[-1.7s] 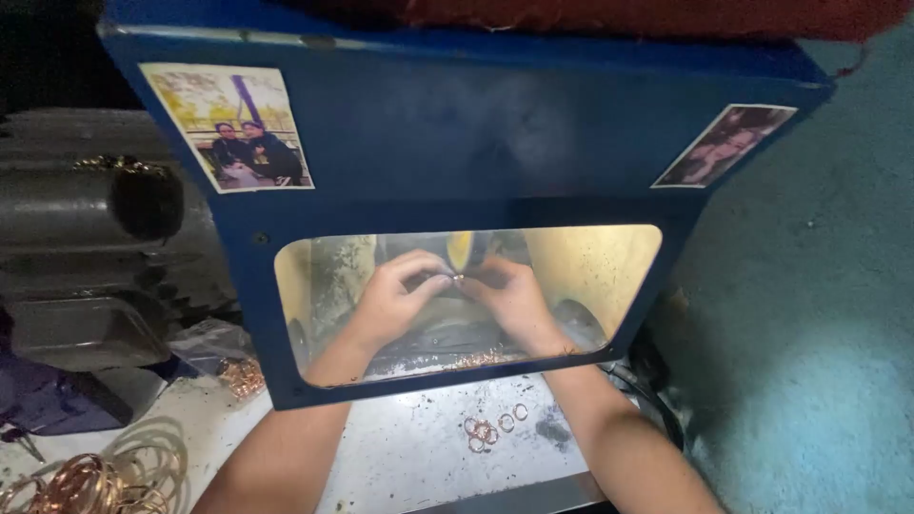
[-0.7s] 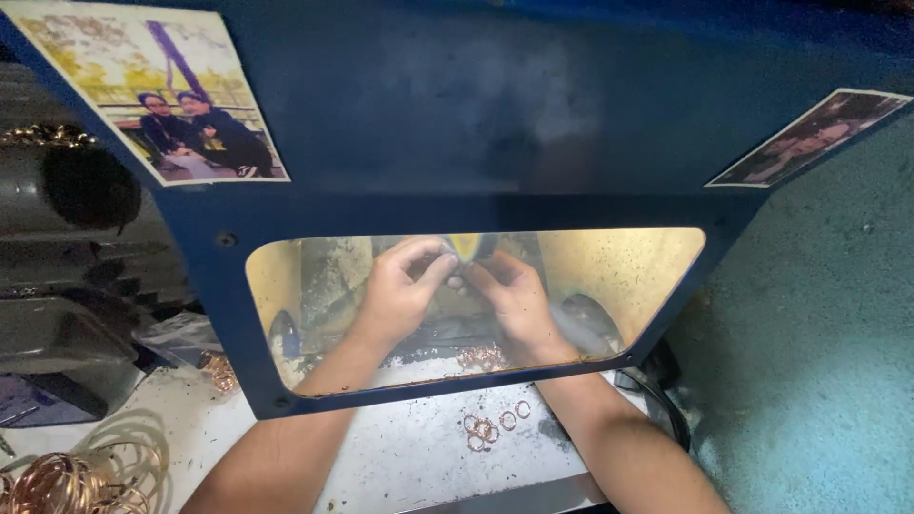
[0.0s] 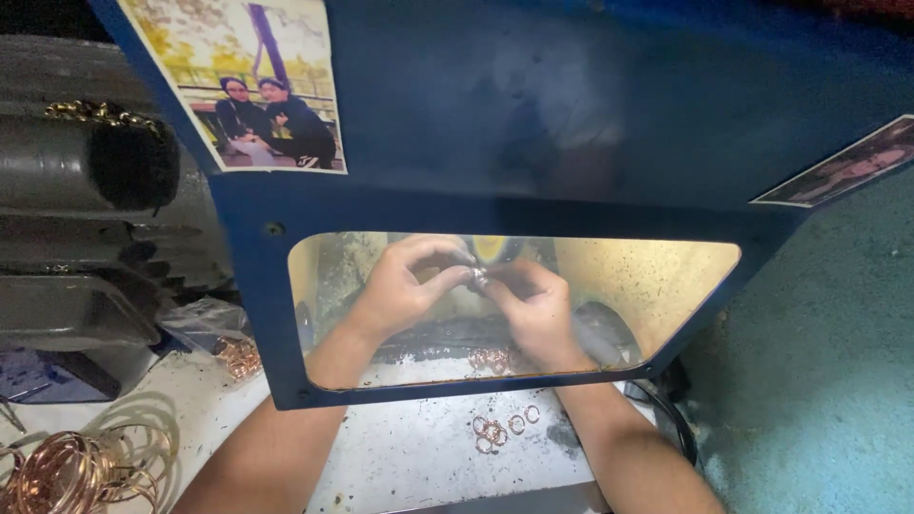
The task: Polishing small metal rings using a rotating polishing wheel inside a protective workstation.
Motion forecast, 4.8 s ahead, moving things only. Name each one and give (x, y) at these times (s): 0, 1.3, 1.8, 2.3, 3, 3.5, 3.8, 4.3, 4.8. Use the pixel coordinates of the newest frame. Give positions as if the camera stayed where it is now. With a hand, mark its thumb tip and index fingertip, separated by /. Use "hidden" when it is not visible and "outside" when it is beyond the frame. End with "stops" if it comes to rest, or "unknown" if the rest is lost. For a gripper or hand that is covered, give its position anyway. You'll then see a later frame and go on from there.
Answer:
left hand: (472, 265)/(473, 251) (474, 263)/(477, 257) (475, 261)/(478, 258) (474, 264)/(472, 248) (474, 264)/(475, 251) (475, 257)/(479, 251) (476, 267)/(481, 260) (477, 259)/(481, 260) (483, 288)/(484, 278)

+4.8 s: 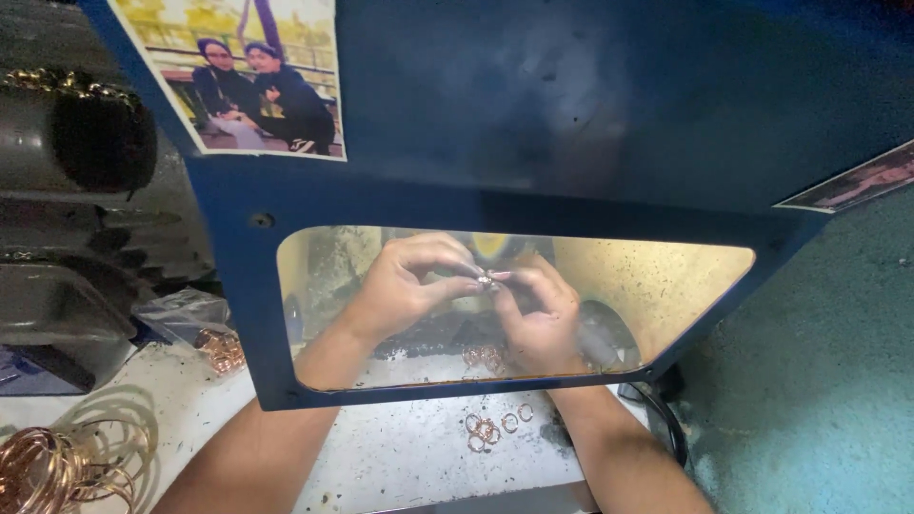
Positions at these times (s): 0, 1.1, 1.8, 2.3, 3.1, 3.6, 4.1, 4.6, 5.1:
left hand: (482, 285)/(484, 274) (472, 268)/(475, 247) (469, 261)/(480, 258) (484, 272)/(485, 268) (484, 270)/(488, 266) (483, 270)/(489, 271) (484, 279)/(487, 270) (486, 274)/(488, 272) (479, 264)/(484, 263)

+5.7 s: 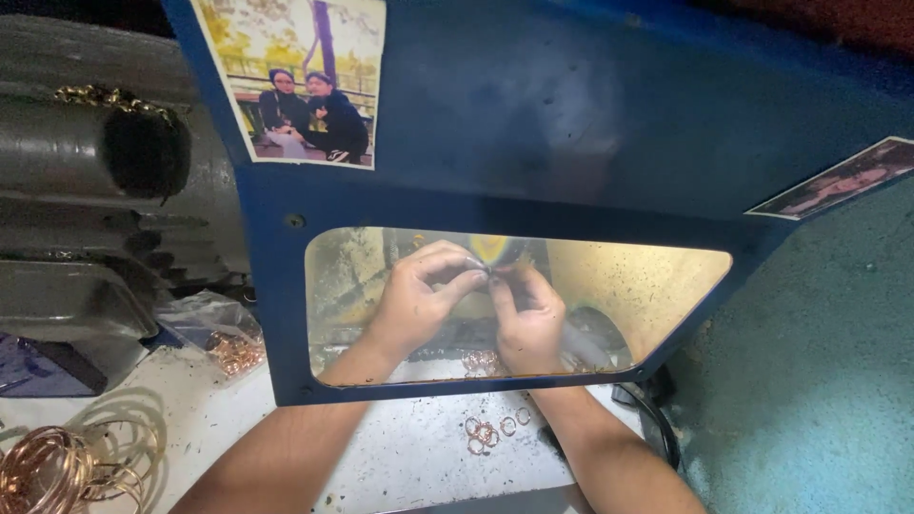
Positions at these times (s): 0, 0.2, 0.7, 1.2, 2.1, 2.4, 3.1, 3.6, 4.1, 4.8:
small copper ring: (488, 271) (491, 272) (490, 273) (486, 275) (483, 267) (484, 267) (488, 270) (488, 277) (482, 283) (476, 313)
left hand: (482, 272)/(485, 264) (486, 276)/(489, 271) (485, 273)/(488, 273) (481, 274)/(486, 274) (478, 268)/(482, 270) (482, 271)/(483, 272) (483, 274)/(486, 274) (485, 282)/(483, 282) (481, 287)/(480, 278) (468, 297)/(465, 280)
right hand: (491, 273)/(487, 271) (498, 277)/(495, 274) (495, 272)/(490, 269) (482, 282)/(492, 279) (479, 271)/(483, 273) (480, 275)/(485, 272) (483, 275)/(486, 272) (488, 282)/(493, 280) (485, 288)/(483, 280) (477, 318)/(479, 311)

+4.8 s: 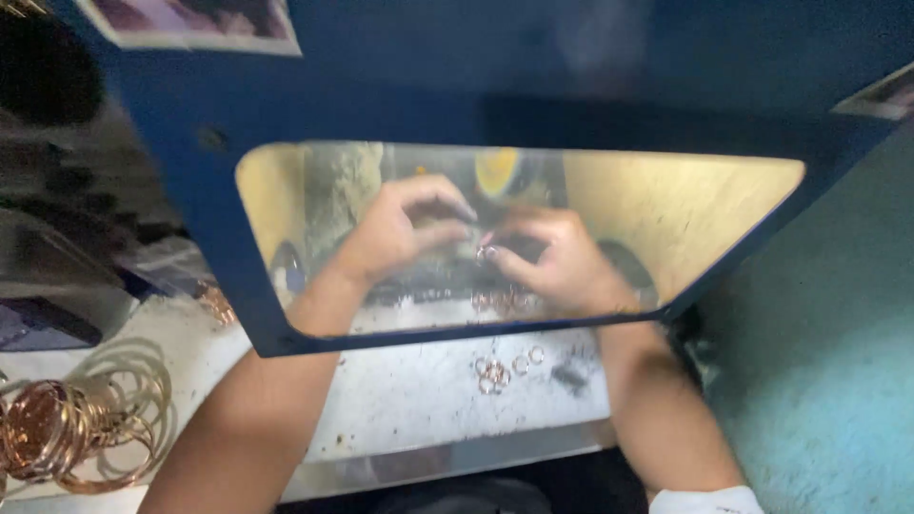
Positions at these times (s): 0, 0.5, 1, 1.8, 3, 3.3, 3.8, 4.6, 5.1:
small copper ring: (537, 356) (537, 356) (537, 356) (482, 226) (453, 186) (459, 195) (460, 195) (464, 188) (454, 179)
green polishing compound block: hidden (493, 218) (493, 218) hidden (470, 226) (479, 219) (484, 220) (480, 208) (488, 216)
left hand: (474, 232)/(471, 213) (478, 206)/(472, 214) (478, 212)/(478, 214) (482, 237)/(481, 209) (464, 199)/(455, 185) (471, 213)/(461, 194) (474, 214)/(464, 196) (468, 203)/(462, 189) (457, 191)/(455, 180)
right hand: (485, 255)/(487, 247) (504, 261)/(500, 253) (538, 311)/(525, 295) (476, 224)/(488, 209) (468, 244)/(479, 198) (460, 249)/(486, 205) (453, 245)/(473, 203) (452, 222)/(475, 195) (464, 218)/(485, 195)

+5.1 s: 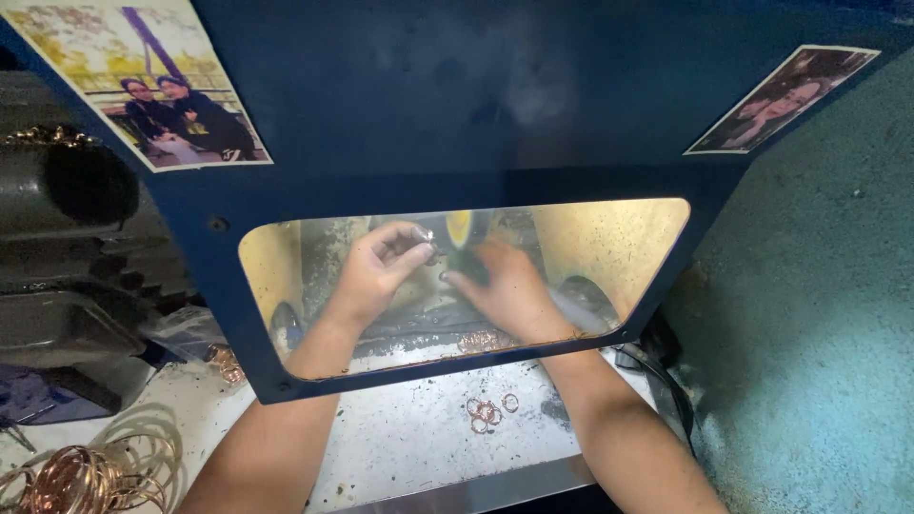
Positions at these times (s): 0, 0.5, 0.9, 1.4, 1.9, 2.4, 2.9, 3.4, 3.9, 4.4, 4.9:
small copper ring: (430, 237) (452, 258) (456, 252) (451, 245) (453, 249) (451, 245) (454, 248) (455, 244) (451, 265) (460, 259) (456, 246)
left hand: (433, 246)/(431, 237) (458, 268)/(461, 260) (450, 248)/(454, 242) (444, 242)/(446, 234) (448, 246)/(453, 247) (445, 243)/(449, 236) (451, 248)/(453, 244) (446, 240)/(448, 241) (451, 262)/(461, 255) (456, 262)/(456, 255) (455, 245)/(457, 240)
right hand: (442, 270)/(461, 248) (449, 267)/(453, 250) (456, 256)/(460, 248) (448, 249)/(452, 247) (452, 256)/(452, 250) (437, 252)/(444, 252) (450, 253)/(457, 255) (458, 251)/(458, 257) (448, 275)/(459, 260) (456, 263)/(461, 254) (450, 254)/(453, 256)

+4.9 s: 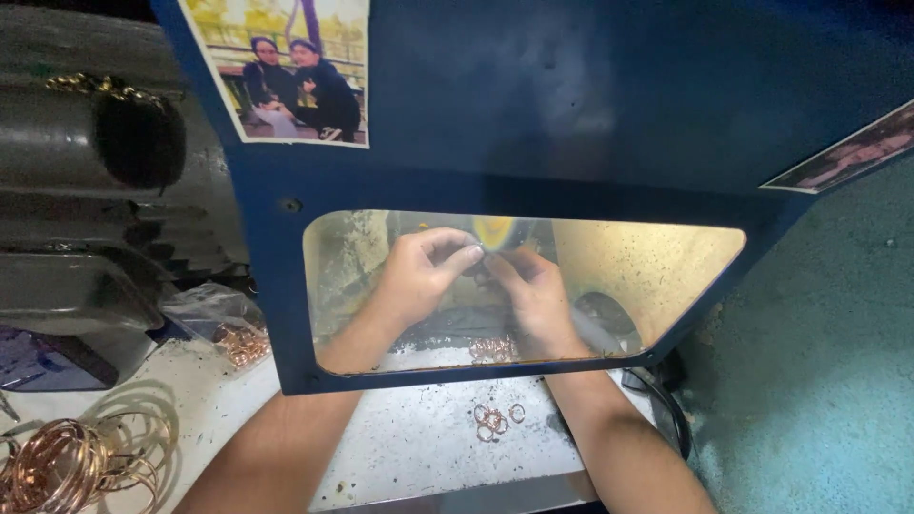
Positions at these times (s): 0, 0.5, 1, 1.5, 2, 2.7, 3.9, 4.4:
small copper ring: (483, 251) (484, 261) (482, 245) (486, 266) (486, 266) (495, 260) (495, 260) (499, 270)
left hand: (484, 250)/(485, 245) (481, 255)/(483, 247) (478, 248)/(479, 240) (481, 259)/(495, 254) (483, 261)/(483, 256) (490, 262)/(496, 260) (489, 262)/(494, 263) (491, 270)/(498, 266)
right hand: (477, 258)/(477, 261) (477, 265)/(484, 260) (478, 252)/(475, 257) (491, 274)/(492, 268) (481, 272)/(489, 265) (489, 263)/(493, 255) (490, 266)/(496, 259) (496, 275)/(508, 271)

